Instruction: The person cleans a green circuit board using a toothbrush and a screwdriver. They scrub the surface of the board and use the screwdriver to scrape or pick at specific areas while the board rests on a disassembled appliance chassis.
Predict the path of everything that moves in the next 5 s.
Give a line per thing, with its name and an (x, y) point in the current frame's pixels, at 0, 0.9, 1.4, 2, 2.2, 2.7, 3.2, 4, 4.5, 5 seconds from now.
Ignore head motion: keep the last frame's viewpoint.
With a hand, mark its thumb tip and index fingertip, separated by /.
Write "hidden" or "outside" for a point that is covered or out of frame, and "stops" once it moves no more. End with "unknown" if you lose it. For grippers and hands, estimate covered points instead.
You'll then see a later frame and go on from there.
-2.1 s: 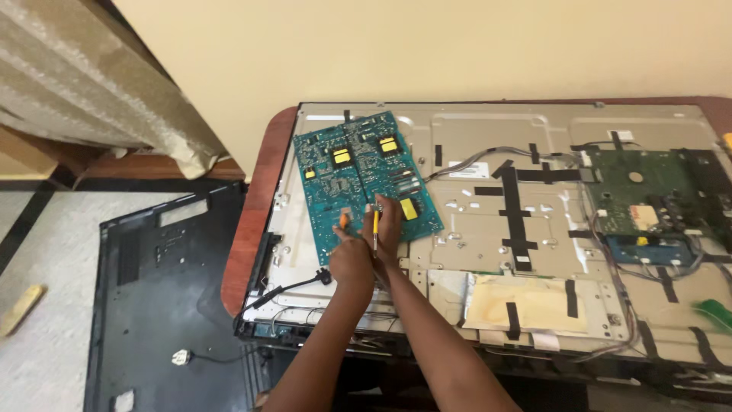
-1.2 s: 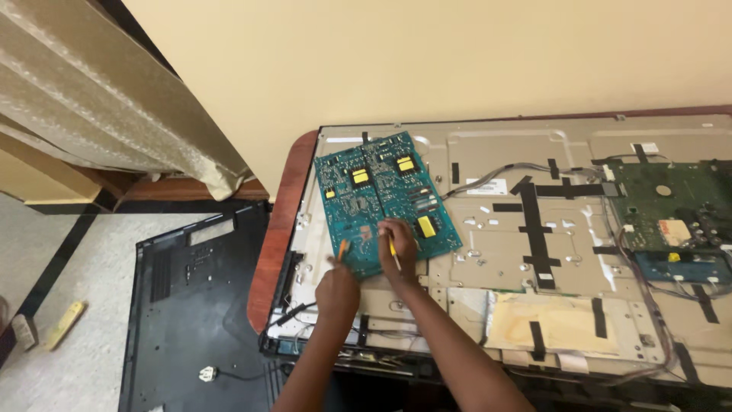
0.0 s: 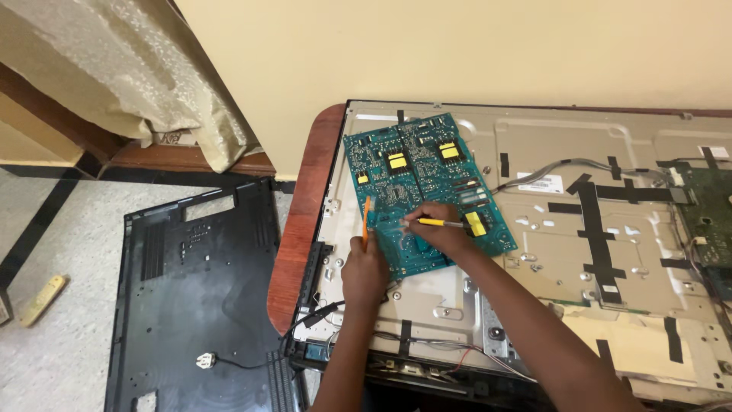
orange toothbrush: (365, 227) (379, 234) (385, 246) (355, 229) (353, 226) (352, 225) (350, 224) (350, 226) (348, 222) (351, 228)
yellow-handled screwdriver: (436, 222) (463, 226) (458, 252) (450, 202) (449, 197) (447, 203) (447, 202) (443, 204) stops
left hand: (375, 251)/(369, 230) (377, 257)/(375, 247) (389, 262)/(389, 263) (354, 260)/(360, 229) stops
right hand: (407, 224)/(408, 220) (431, 221)/(434, 218) (436, 244)/(434, 238) (421, 212)/(421, 207) (417, 210)/(420, 206) (420, 220)/(420, 214) (422, 222)/(425, 216) (419, 223)/(422, 219) (416, 219)/(420, 215) (416, 218)/(419, 214)

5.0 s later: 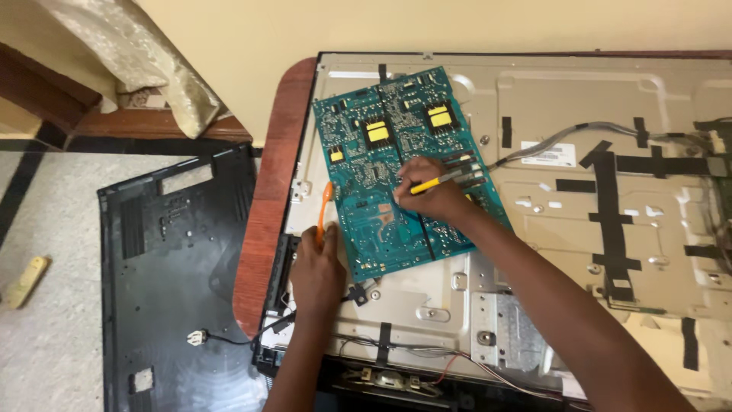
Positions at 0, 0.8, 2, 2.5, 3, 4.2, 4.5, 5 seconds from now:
orange toothbrush: (323, 214) (321, 212) (377, 227) (327, 221) (323, 223) stops
yellow-handled screwdriver: (430, 183) (429, 182) (447, 170) (434, 175) (431, 186) stops
left hand: (325, 245)/(329, 220) (325, 250)/(333, 216) (379, 250)/(371, 241) (325, 260)/(319, 226) stops
right hand: (400, 197)/(404, 193) (398, 198)/(405, 194) (406, 170)/(411, 166) (401, 192)/(401, 186) (399, 206)/(401, 200) (394, 204)/(398, 198) (396, 205)/(400, 200) (395, 205)/(402, 201)

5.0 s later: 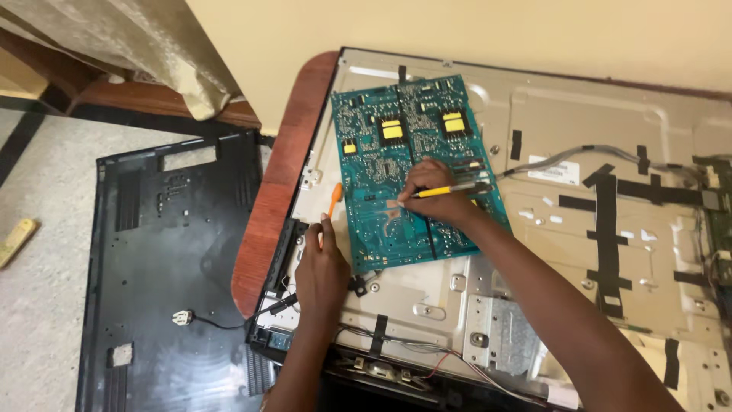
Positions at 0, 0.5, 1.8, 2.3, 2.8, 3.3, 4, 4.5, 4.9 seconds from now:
orange toothbrush: (329, 214) (381, 213) (337, 269) (334, 246) (333, 245) (337, 243) (339, 244) (346, 240) (340, 227)
yellow-handled screwdriver: (438, 191) (464, 173) (432, 240) (427, 247) (437, 250) (452, 253) (425, 266) (427, 267) (435, 255)
left hand: (327, 248)/(322, 219) (382, 248)/(378, 229) (339, 301)/(334, 289) (340, 282)/(326, 248) (337, 282)/(324, 245) (339, 282)/(329, 244) (339, 283)/(328, 245) (340, 278)/(334, 240) (331, 273)/(328, 230)
right hand: (402, 206)/(410, 203) (419, 169)/(423, 165) (408, 231)/(407, 220) (402, 237)/(400, 231) (401, 239)/(397, 235) (421, 225)/(423, 213) (405, 251)/(407, 236) (406, 250)/(408, 243) (414, 231)/(416, 226)

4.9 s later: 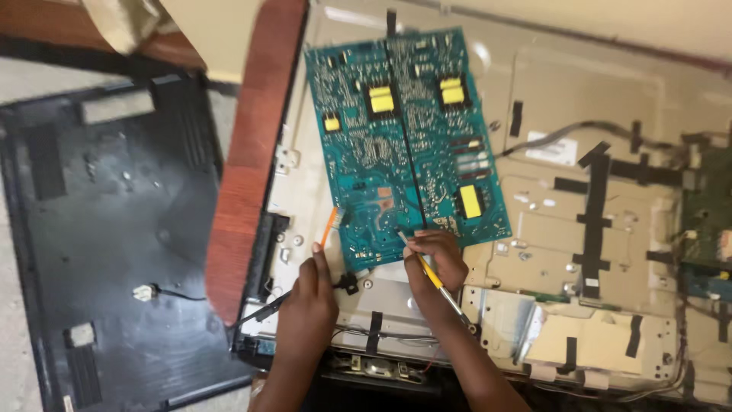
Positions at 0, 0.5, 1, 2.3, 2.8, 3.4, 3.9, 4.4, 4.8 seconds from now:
orange toothbrush: (325, 238) (322, 236) (323, 236) (317, 250) (319, 256) (313, 251) stops
yellow-handled screwdriver: (433, 277) (429, 264) (429, 263) (438, 281) (432, 284) (426, 286) (417, 278) (455, 262) (435, 251)
left hand: (316, 289)/(312, 245) (319, 270)/(313, 239) (320, 269)/(313, 236) (324, 292)/(306, 250) (324, 294)/(309, 257) (316, 288)/(303, 250) stops
right hand: (410, 247)/(413, 245) (407, 242)/(410, 237) (407, 241)/(410, 236) (413, 260)/(417, 261) (414, 270)/(417, 265) (405, 271)/(408, 266) (397, 260)/(398, 256) (473, 234)/(432, 231) (412, 237)/(412, 228)

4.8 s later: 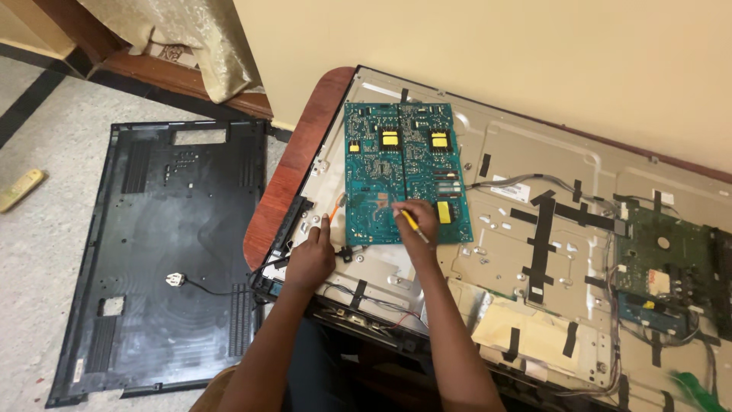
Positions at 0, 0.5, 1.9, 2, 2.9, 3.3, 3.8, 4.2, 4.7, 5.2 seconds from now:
orange toothbrush: (331, 216) (330, 216) (338, 215) (357, 220) (367, 210) (370, 216) (344, 225) stops
yellow-handled screwdriver: (412, 223) (404, 229) (398, 230) (404, 228) (417, 228) (416, 230) (398, 235) stops
left hand: (328, 243)/(324, 216) (327, 244)/(323, 215) (337, 248)/(334, 216) (349, 248)/(356, 223) (357, 237)/(362, 222) (360, 239)/(365, 228) (333, 251)/(336, 227) stops
right hand: (397, 211)/(398, 205) (390, 218)/(390, 214) (386, 221)/(388, 216) (390, 218)/(392, 214) (404, 215)/(406, 213) (404, 215)/(406, 211) (385, 228)/(386, 224) stops

